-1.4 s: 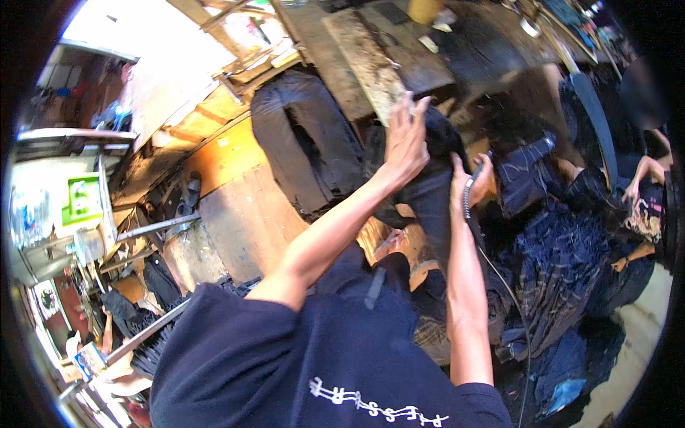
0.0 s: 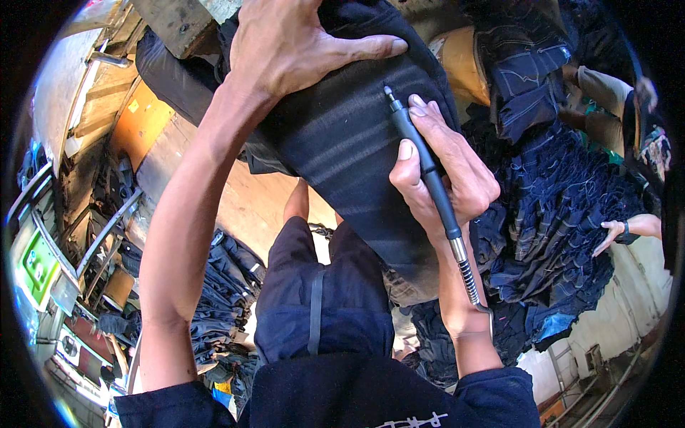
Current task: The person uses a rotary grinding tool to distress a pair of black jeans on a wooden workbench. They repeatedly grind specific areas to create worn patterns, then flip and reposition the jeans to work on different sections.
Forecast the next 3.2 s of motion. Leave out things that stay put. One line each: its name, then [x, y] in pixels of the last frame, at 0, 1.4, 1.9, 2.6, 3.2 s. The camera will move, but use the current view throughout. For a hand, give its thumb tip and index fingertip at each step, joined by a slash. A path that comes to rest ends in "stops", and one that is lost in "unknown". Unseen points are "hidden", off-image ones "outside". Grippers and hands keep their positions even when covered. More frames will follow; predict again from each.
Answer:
rotary grinding tool: [428, 171] [442, 173] [448, 187] [425, 184] [443, 274]
black jeans: [353, 150] [358, 150] [357, 147] [354, 152] [386, 168]
right hand: [414, 138]/[419, 106] [425, 143]/[430, 108] [423, 157]/[431, 124] [409, 155]/[413, 120] [435, 248]/[445, 222]

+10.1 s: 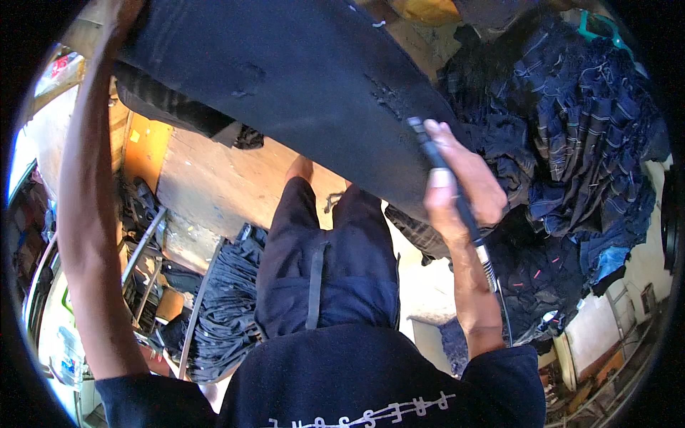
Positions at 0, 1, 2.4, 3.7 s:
rotary grinding tool: [452, 187] [497, 268] [326, 214] [351, 140]
black jeans: hidden [395, 130] [321, 85] [286, 55]
right hand: [453, 169]/[457, 132] [502, 238]/[512, 238] [288, 178]/[315, 160] [289, 89]/[297, 64]

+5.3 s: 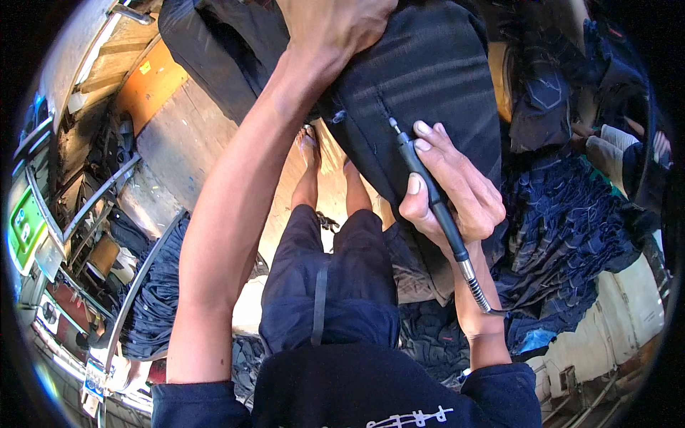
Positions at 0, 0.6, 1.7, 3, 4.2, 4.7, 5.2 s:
rotary grinding tool: [433, 198] [437, 151] [441, 189] [448, 193] [458, 167] [460, 190] [457, 191]
black jeans: [417, 112] [394, 112] [411, 101] [416, 108] [407, 122] [411, 126] [412, 128]
right hand: [419, 166]/[424, 138] [422, 115]/[425, 82] [428, 157]/[431, 127] [429, 165]/[437, 136] [443, 134]/[448, 100] [447, 159]/[452, 129] [440, 161]/[449, 133]

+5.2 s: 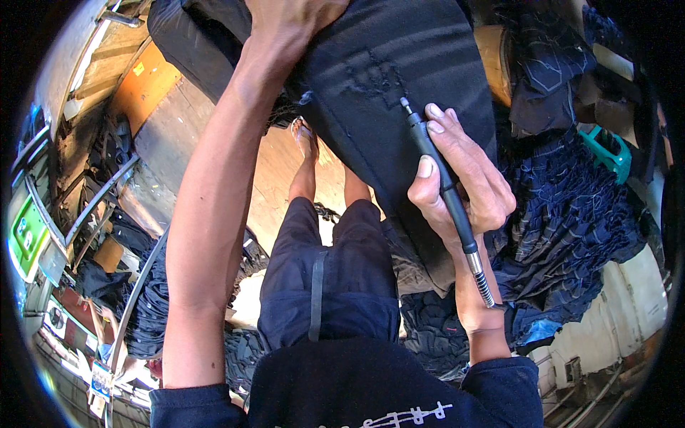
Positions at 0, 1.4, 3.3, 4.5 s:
rotary grinding tool: [445, 184] hidden [445, 271] [452, 278]
black jeans: [396, 118] [393, 129] hidden [396, 143]

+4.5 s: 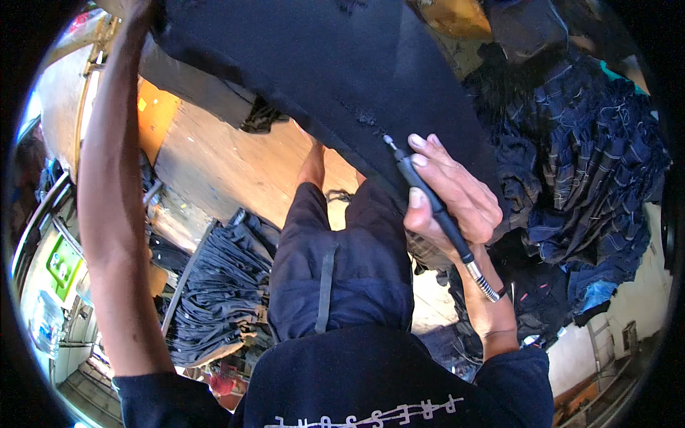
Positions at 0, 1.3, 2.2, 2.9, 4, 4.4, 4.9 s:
rotary grinding tool: [437, 209] [469, 308] [395, 321] [451, 260] [461, 295] [450, 275] [213, 89]
black jeans: [348, 80] [421, 219] [134, 115] [211, 82] stops
black jeans: hidden hidden hidden [461, 227] [500, 253] [498, 263] [398, 88]
right hand: [421, 191]/[427, 157] [487, 298]/[489, 288] [403, 300]/[407, 279] [452, 240]/[467, 249] [467, 270]/[483, 283] [456, 252]/[485, 268] [168, 99]/[232, 51]

